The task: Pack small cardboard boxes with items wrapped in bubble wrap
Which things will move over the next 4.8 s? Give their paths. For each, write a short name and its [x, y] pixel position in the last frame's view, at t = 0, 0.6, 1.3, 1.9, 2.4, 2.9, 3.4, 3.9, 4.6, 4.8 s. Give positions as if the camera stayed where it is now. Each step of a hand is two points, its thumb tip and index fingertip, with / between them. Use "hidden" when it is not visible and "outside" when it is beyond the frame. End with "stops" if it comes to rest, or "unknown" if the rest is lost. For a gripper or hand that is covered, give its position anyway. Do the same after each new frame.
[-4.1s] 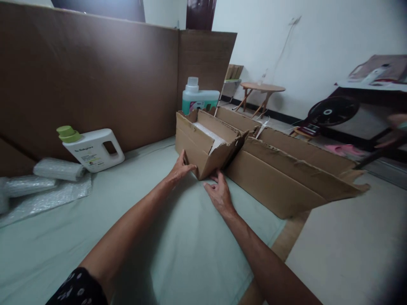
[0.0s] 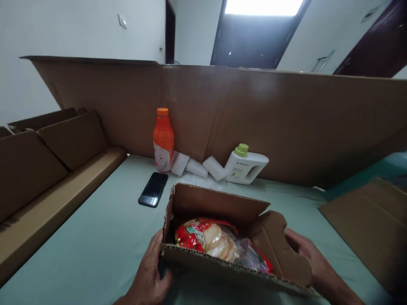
small cardboard box with snack bag: [226, 246] [227, 248] [224, 248] [232, 229] [232, 229] [232, 229] [232, 229] [232, 229] [232, 229] [231, 222]
long bubble wrap strip: [214, 168] [279, 200] [314, 268] [311, 270] outside outside outside outside outside outside
left hand: [175, 262]/[170, 228] [170, 261]/[167, 237] [181, 258]/[175, 238] [173, 285]/[165, 242] outside/[197, 282] outside outside outside/[145, 268] [168, 255]/[166, 219] [191, 242]/[186, 208]

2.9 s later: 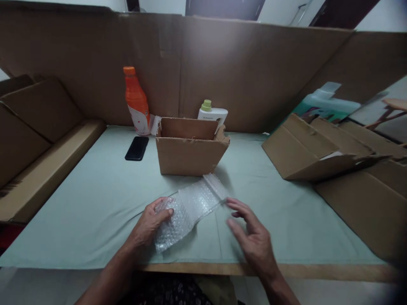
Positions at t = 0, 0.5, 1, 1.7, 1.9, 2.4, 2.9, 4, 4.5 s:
long bubble wrap strip: [188, 212] [177, 216] [178, 209] [189, 205] [189, 205] [189, 205] [184, 208] stops
short bubble wrap strip: hidden [230, 199] [268, 194] [268, 194] [268, 194] [268, 194] [268, 194] [190, 270] [184, 260]
left hand: [175, 209]/[173, 202] [163, 212]/[164, 204] [144, 209]/[143, 193] [156, 179]/[151, 160] [171, 169]/[166, 152] [172, 176]/[165, 164] [169, 222]/[177, 204] [176, 283]/[177, 279] [144, 265]/[147, 247]
right hand: [230, 216]/[227, 203] [242, 200]/[236, 200] [222, 202]/[219, 189] [217, 183]/[218, 171] [206, 170]/[209, 160] [206, 177]/[209, 166] [214, 219]/[211, 204] [210, 295]/[208, 287] [231, 269]/[234, 269]

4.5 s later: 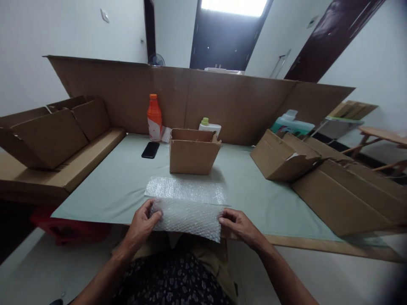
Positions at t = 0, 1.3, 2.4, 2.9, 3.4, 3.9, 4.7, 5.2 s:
long bubble wrap strip: [186, 188] [186, 188] [195, 195] [198, 205] [190, 196] [189, 188] [189, 182] [189, 180]
left hand: [163, 210]/[163, 205] [169, 175]/[165, 165] [157, 179]/[159, 180] [180, 177]/[189, 167] [187, 229]/[195, 220] [184, 207]/[180, 191] [185, 203]/[186, 192] [184, 184]/[182, 178]
right hand: [219, 216]/[222, 222] [213, 175]/[214, 169] [222, 200]/[222, 199] [214, 226]/[210, 214] [219, 209]/[206, 209] [203, 221]/[194, 209] [197, 206]/[192, 199] [194, 197]/[190, 188]

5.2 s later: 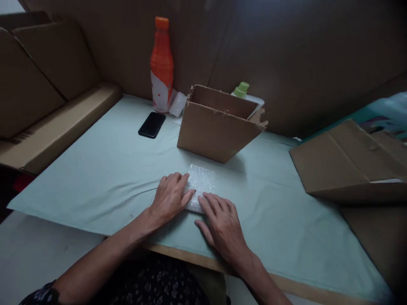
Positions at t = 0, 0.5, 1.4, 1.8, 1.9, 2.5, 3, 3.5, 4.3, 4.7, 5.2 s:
small cardboard box with snack bag: [218, 125] [218, 125] [232, 139] [235, 186] [232, 191] [228, 170] [214, 170] [220, 174] outside outside outside
long bubble wrap strip: [199, 188] [193, 214] [270, 225] [320, 134] [234, 138] [196, 138] [197, 148] [189, 150] outside outside hidden
left hand: [190, 190]/[189, 177] [192, 222]/[186, 191] [194, 137]/[203, 143] [182, 193]/[199, 195] [183, 193]/[199, 196] [169, 185]/[177, 164] [187, 180]/[177, 161] [185, 186]/[178, 170] [369, 290]/[369, 237] [348, 292]/[356, 251] [291, 300]/[297, 288]
right hand: [202, 212]/[198, 197] [204, 225]/[205, 201] [273, 226]/[271, 214] [288, 148]/[291, 132] [245, 148]/[240, 136] [253, 146]/[245, 125] [234, 216]/[249, 191] [243, 207]/[247, 188] outside outside unknown

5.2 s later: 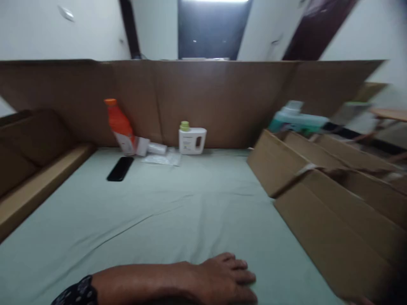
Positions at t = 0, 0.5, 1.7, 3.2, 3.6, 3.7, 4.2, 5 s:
small cardboard box with white carton: outside outside outside [126, 202] [123, 201] [122, 200] [117, 199] [129, 199]
white product carton: hidden hidden hidden [119, 199] [107, 196] [104, 195] [107, 199] [111, 196]
left hand: outside [128, 249]/[145, 235] outside [88, 242]/[97, 220] unknown

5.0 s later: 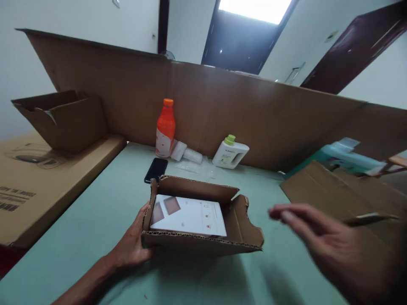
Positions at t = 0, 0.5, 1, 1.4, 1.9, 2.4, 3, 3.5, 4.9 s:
small cardboard box with white carton: [200, 220] [206, 196] [213, 188] [214, 187] [214, 186] [207, 189] [211, 176] stops
white product carton: [189, 216] [208, 187] [208, 179] [207, 178] [207, 178] [211, 178] [214, 165] stops
small bubble wrap roll: [193, 156] [193, 156] [193, 156] [193, 156] [218, 151] [260, 208] [253, 205] [253, 205] [218, 249]
left hand: [158, 242]/[157, 202] [175, 218]/[175, 206] [179, 208]/[178, 197] [179, 209]/[179, 195] [178, 208]/[179, 195] [182, 207]/[176, 194] [183, 203]/[174, 183] [171, 235]/[169, 216] [216, 260]/[211, 233]
right hand: [271, 211]/[264, 209] [235, 228]/[226, 215] unknown

